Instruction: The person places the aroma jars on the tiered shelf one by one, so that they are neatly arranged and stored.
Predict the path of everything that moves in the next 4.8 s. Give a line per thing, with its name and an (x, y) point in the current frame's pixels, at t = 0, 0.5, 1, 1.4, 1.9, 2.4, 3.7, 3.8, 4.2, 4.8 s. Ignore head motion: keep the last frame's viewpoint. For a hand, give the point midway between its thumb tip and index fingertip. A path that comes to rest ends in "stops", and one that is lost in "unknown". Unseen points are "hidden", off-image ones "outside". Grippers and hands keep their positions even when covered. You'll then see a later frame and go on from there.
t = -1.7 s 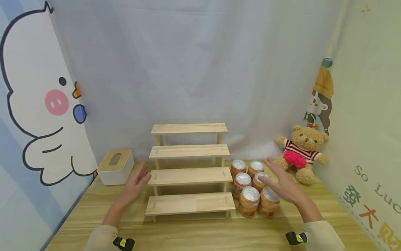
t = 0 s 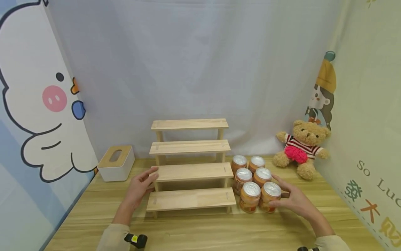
orange jar with silver lid: (270, 197) (271, 196) (278, 190) (271, 167) (233, 143) (202, 136) (177, 136) stops
right hand: (263, 184) (264, 188) (270, 183) (264, 162) (229, 139) (198, 132) (173, 131) (173, 131) (176, 129) (207, 130)

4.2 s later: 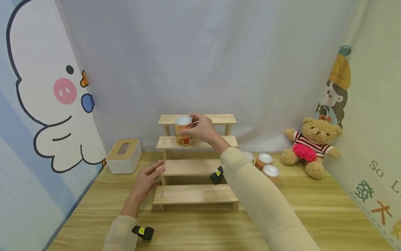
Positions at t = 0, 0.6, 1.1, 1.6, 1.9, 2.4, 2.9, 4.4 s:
orange jar with silver lid: (271, 174) (271, 174) (271, 174) (271, 174) (271, 174) (270, 177) (270, 178) (254, 143)
right hand: (183, 124) (214, 126) (252, 141) (264, 160) (263, 167) (261, 169) (262, 168) (248, 134)

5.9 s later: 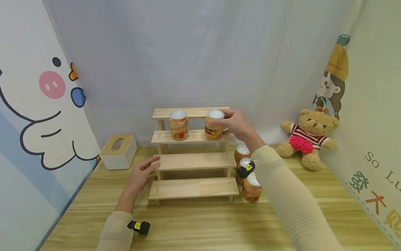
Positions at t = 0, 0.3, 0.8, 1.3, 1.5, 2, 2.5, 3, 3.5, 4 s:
right hand: (209, 118) (203, 117) (203, 116) (209, 115) (221, 117) (247, 134) (255, 146) (254, 151) (251, 153) (257, 149)

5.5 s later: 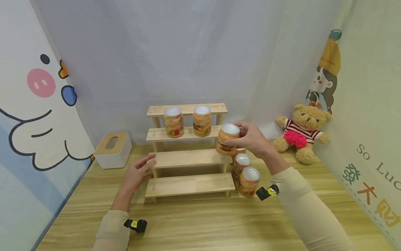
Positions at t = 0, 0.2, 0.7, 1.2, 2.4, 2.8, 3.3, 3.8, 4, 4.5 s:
orange jar with silver lid: (227, 139) (217, 142) (195, 146) (182, 149) (177, 148) stops
right hand: (223, 135) (212, 137) (190, 141) (177, 144) (181, 141) (205, 138) (236, 135) (238, 141) (236, 142) (232, 142)

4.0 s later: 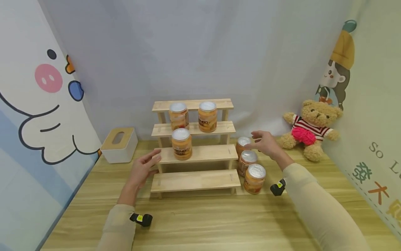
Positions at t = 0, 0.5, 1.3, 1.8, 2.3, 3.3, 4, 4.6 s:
orange jar with silver lid: (243, 146) (243, 146) (244, 145) (243, 144) (248, 140) (250, 132) (226, 141) (213, 143)
right hand: (242, 139) (238, 139) (237, 142) (237, 142) (241, 137) (243, 128) (221, 135) (208, 138)

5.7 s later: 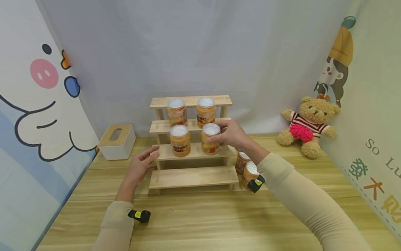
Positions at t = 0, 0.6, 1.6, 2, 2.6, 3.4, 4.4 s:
orange jar with silver lid: (251, 176) (251, 176) (253, 175) (253, 175) (258, 170) (230, 162) (190, 168)
right hand: (204, 133) (226, 130) (246, 166) (245, 168) (250, 164) (223, 157) (185, 163)

